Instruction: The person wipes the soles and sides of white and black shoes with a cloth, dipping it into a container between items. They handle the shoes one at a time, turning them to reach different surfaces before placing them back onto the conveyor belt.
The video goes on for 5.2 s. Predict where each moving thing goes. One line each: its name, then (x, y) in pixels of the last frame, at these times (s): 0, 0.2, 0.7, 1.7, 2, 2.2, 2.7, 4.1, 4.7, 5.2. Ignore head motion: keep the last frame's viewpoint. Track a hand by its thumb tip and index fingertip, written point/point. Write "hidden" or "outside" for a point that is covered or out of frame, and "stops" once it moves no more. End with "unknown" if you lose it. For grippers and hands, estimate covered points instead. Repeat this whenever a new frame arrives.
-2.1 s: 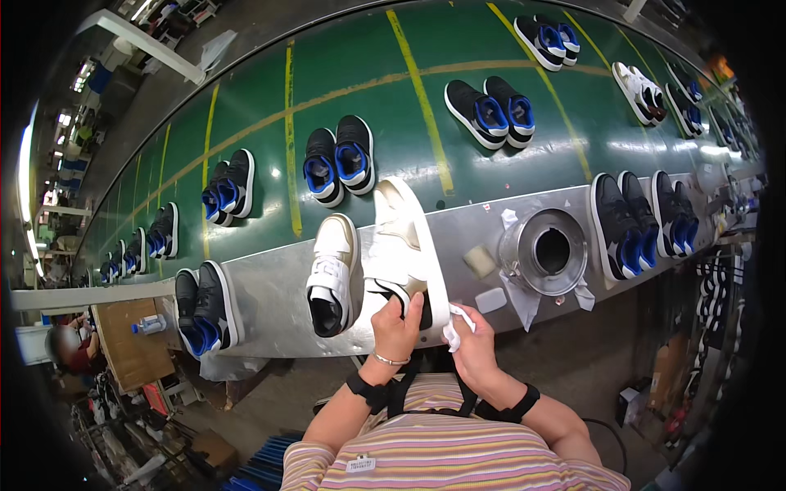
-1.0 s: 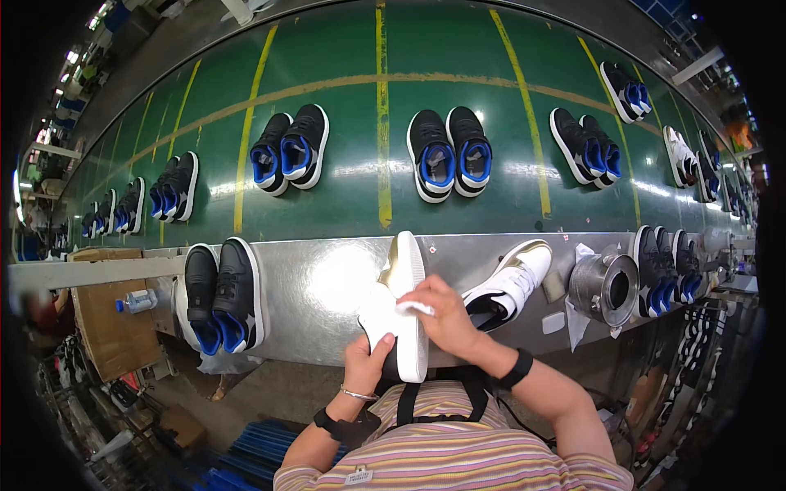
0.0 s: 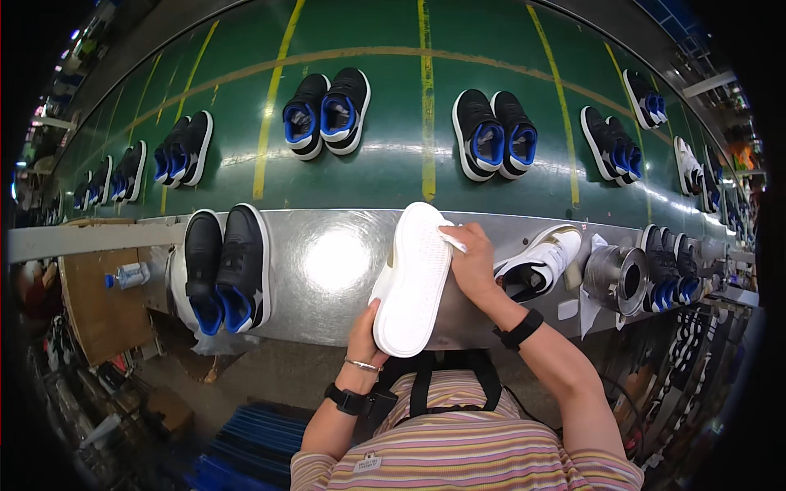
white wiping cloth: (452, 239) (456, 267) (454, 314) (463, 206) (463, 244) (467, 270) (465, 316) (635, 352) (648, 347) (624, 378)
white and gold sneaker: (540, 263) (540, 263) (540, 263) (540, 263) (540, 263) (540, 263) (540, 263) (570, 36) (583, 58) (583, 58)
white and gold sneaker: (411, 280) (418, 281) (433, 273) (423, 342) (391, 287) (411, 266) (438, 235) (545, 11) (555, 44) (555, 44)
left hand: (373, 300)/(391, 296) (382, 297)/(399, 294) (408, 291)/(413, 284) (368, 372)/(384, 353) (331, 320)/(363, 296) (353, 295)/(384, 279) (415, 279)/(414, 271) (548, 40)/(526, 36) (633, 177)/(643, 156) (629, 182)/(634, 170)
right hand: (450, 243)/(444, 229) (457, 269)/(448, 256) (454, 320)/(444, 309) (451, 203)/(452, 197) (456, 248)/(452, 232) (456, 274)/(450, 261) (461, 307)/(458, 296) (642, 353)/(643, 344) (654, 347)/(652, 341) (631, 379)/(631, 370)

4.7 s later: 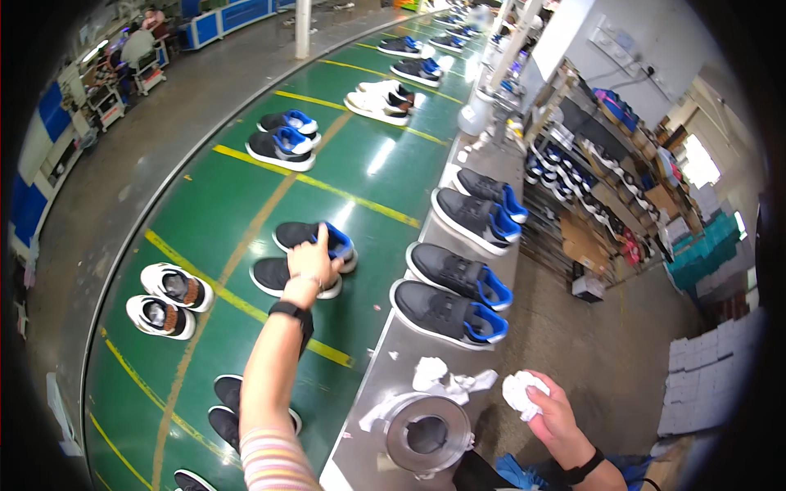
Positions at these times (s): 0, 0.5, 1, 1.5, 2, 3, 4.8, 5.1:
white wiping cloth: (523, 393) (538, 411) (452, 425) (422, 418) outside outside outside outside
black sneaker with blue lining: (314, 243) (313, 250) outside outside outside outside outside outside
black sneaker with blue lining: (280, 277) (284, 280) outside outside outside stops
left hand: (337, 266)/(321, 228) (343, 268)/(333, 253) outside outside outside outside outside outside
right hand: (529, 388)/(524, 371) (546, 404)/(540, 390) (455, 425)/(447, 418) (427, 418)/(422, 408) outside outside outside outside

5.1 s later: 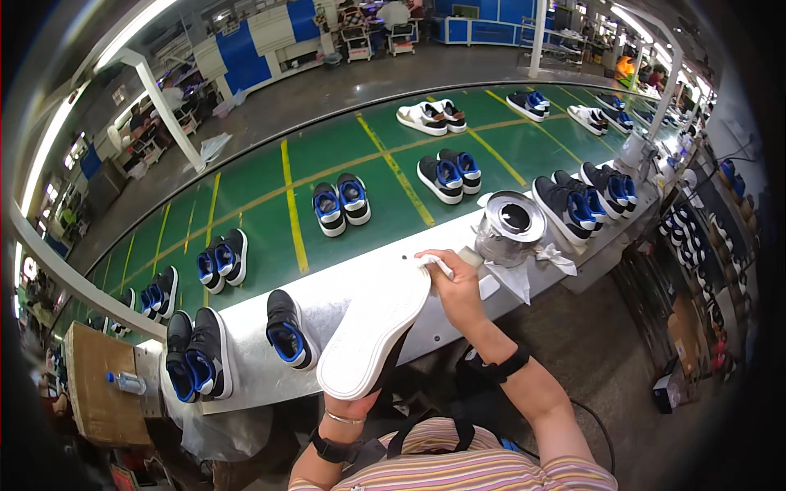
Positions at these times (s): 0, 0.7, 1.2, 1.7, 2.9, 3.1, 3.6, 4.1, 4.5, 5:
white wiping cloth: (434, 263) (404, 340) (412, 341) (428, 267) (275, 350) (276, 320) (279, 335) (276, 367) (285, 386) (254, 399)
black sneaker with blue lining: (375, 329) (371, 329) (368, 292) (390, 316) (327, 319) stops
black sneaker with blue lining: (290, 329) (290, 329) (290, 329) (290, 329) (272, 367) (275, 370) (280, 396) (265, 372) (234, 345) (234, 355)
left hand: (334, 348)/(357, 330) (341, 340)/(360, 337) (389, 338)/(378, 345) (413, 346)/(393, 356) (277, 386)/(282, 385) (279, 396)/(282, 397) (248, 413)/(269, 399) (246, 396)/(256, 381) (244, 374)/(248, 377) (231, 375)/(242, 380)
right hand: (428, 267)/(423, 258) (400, 337)/(394, 334) (417, 326)/(405, 320) (423, 269)/(420, 263) (275, 351)/(270, 344) (277, 324)/(275, 318) (274, 339)/(269, 335) (274, 368)/(269, 365) (281, 371)/(275, 369) (267, 395)/(245, 395)

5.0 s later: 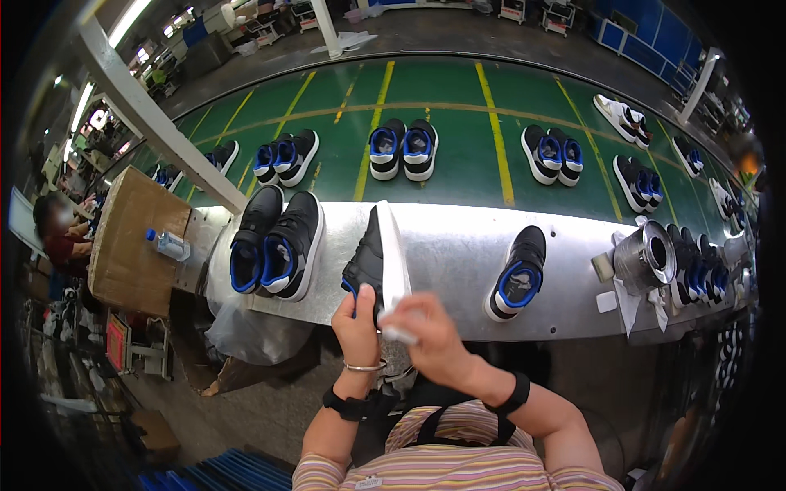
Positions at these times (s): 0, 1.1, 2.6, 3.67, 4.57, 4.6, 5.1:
white wiping cloth: (395, 330) (519, 331) hidden (574, 403) (643, 249) (645, 248) (652, 267)
black sneaker with blue lining: (517, 273) (517, 273) (587, 97) (592, 105) stops
black sneaker with blue lining: (378, 264) (455, 242) (566, 85) (569, 97) stops
black sneaker with blue lining: (647, 184) (647, 184) (647, 184) (654, 168) (489, 272) (492, 274) (509, 304)
black sneaker with blue lining: (630, 183) (630, 183) (630, 183) (632, 147) (428, 266) stops
left hand: (368, 288)/(376, 297) (440, 292)/(433, 280) (576, 116)/(578, 96) (659, 189)/(648, 166) (490, 323)/(481, 307) (493, 320)/(482, 307) (501, 330)/(503, 324)
right hand: (412, 329)/(389, 323) (516, 332)/(519, 316) (551, 416)/(551, 411) (579, 401)/(573, 393) (648, 255)/(645, 249) (651, 255)/(648, 249) (653, 279)/(653, 266)

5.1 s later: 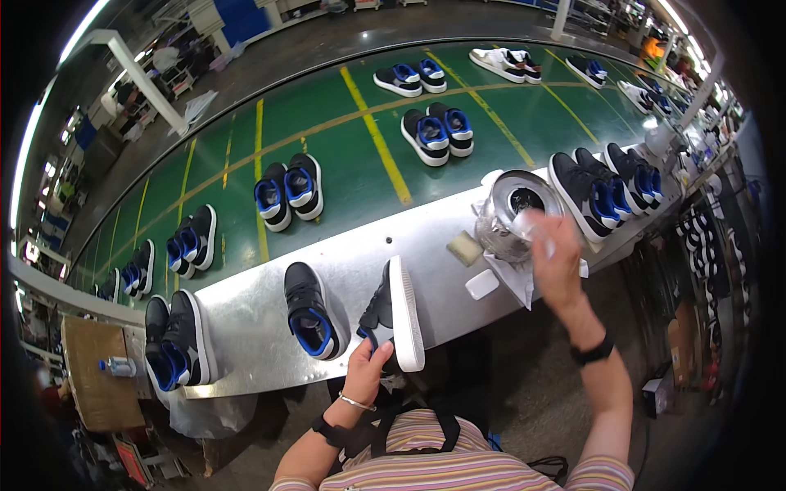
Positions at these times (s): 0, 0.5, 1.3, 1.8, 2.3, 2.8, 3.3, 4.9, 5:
white wiping cloth: (529, 228) (403, 293) (392, 273) (406, 273) (402, 301) (398, 326) (399, 363) (354, 307) (362, 298)
black sneaker with blue lining: (393, 314) (386, 322) (372, 335) (353, 337) (355, 323) (362, 321) (362, 292) (349, 372) (347, 377)
left hand: (388, 344)/(393, 336) (378, 347)/(384, 345) (351, 362)/(359, 364) (334, 372)/(344, 351) (322, 346)/(343, 336) (327, 339)/(351, 328) (340, 327)/(349, 347) (353, 418)/(351, 392) (348, 428)/(347, 400)
right hand: (536, 239)/(530, 226) (401, 301)/(397, 297) (395, 268)/(392, 268) (401, 279)/(396, 268) (365, 354)/(360, 350) (398, 313)/(393, 308) (405, 342)/(400, 336) (344, 308)/(347, 305) (354, 305)/(357, 302)

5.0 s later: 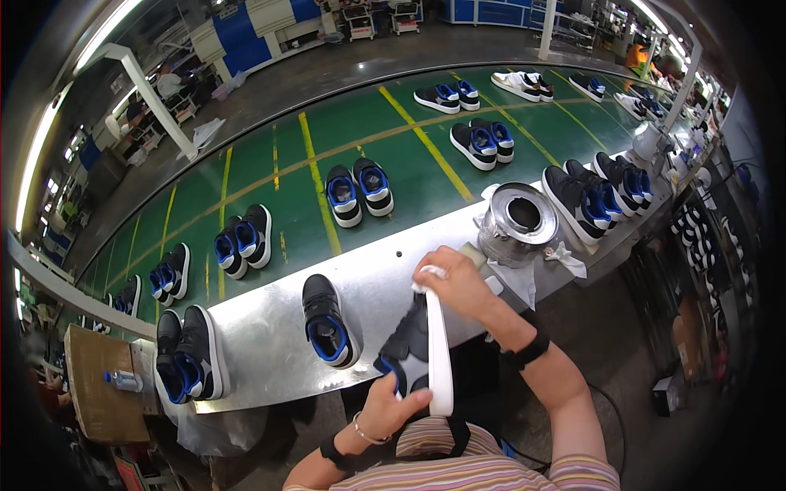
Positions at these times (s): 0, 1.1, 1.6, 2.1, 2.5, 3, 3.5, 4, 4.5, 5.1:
white wiping cloth: (427, 276) (495, 307) (335, 380) (312, 315) (308, 327) (291, 363) (297, 315) (300, 355) (301, 382) (284, 361)
black sneaker with blue lining: (419, 347) (408, 303) stops
black sneaker with blue lining: (328, 320) (328, 320) (326, 360) (337, 378) (320, 388) (301, 381) (298, 371) (288, 341) (271, 322) (294, 347)
left hand: (426, 394)/(420, 370) (410, 357)/(392, 332) (322, 394)/(321, 394) (315, 401)/(322, 400) (269, 403)/(290, 390) (265, 403)/(277, 389) (255, 400)/(266, 382) (245, 366)/(262, 359) (264, 359)/(267, 361) (288, 377)/(289, 391)
right hand: (421, 283)/(422, 281) (518, 299)/(501, 292) (343, 378)/(335, 369) (316, 316)/(312, 311) (307, 326)/(303, 321) (295, 357)/(288, 348) (301, 314)/(296, 307) (295, 356)/(292, 349) (303, 368)/(299, 360) (294, 364)/(282, 356)

